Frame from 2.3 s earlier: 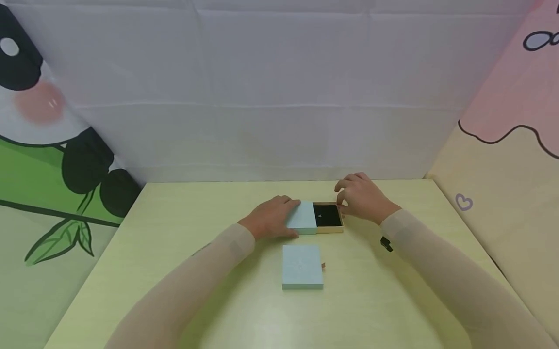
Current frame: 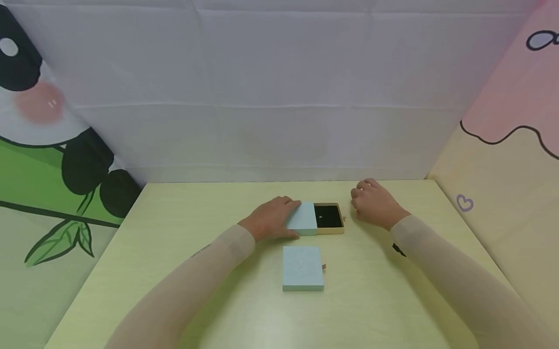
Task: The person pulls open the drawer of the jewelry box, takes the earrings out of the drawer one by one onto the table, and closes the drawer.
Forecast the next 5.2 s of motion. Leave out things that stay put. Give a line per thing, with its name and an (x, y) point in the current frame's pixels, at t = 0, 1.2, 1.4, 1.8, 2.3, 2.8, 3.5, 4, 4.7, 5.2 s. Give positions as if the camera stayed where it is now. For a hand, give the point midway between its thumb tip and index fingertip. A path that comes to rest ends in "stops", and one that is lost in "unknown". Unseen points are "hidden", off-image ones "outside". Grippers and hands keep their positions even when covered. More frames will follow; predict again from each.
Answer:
right hand: (352, 205) (355, 204) (356, 205) (355, 208) (345, 207) (333, 204) (318, 215) (314, 217) stops

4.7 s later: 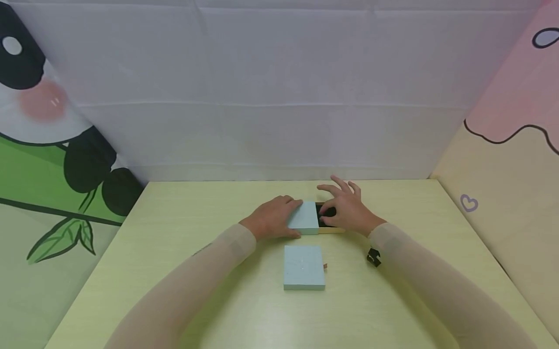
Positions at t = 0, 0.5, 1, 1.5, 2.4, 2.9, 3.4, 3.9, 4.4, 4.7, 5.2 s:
small silver earring: (321, 216) (321, 216) (321, 216) (322, 216) (322, 215) (324, 214) (326, 213) (330, 210) (331, 207) (333, 207) (339, 206)
right hand: (314, 218) (314, 219) (314, 219) (314, 219) (315, 218) (316, 218) (319, 216) (321, 211) (324, 209) (325, 209) (331, 208)

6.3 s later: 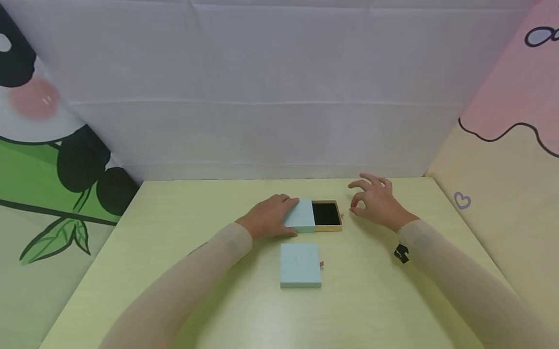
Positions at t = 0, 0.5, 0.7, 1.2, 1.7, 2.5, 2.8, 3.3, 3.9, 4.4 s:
small silver earring: (351, 209) (355, 212) (358, 213) (360, 215) (362, 215) (361, 216) hidden hidden hidden hidden
right hand: (344, 211) (349, 213) (351, 214) (354, 216) (355, 217) (355, 217) (353, 214) (343, 215) (333, 216) (334, 217)

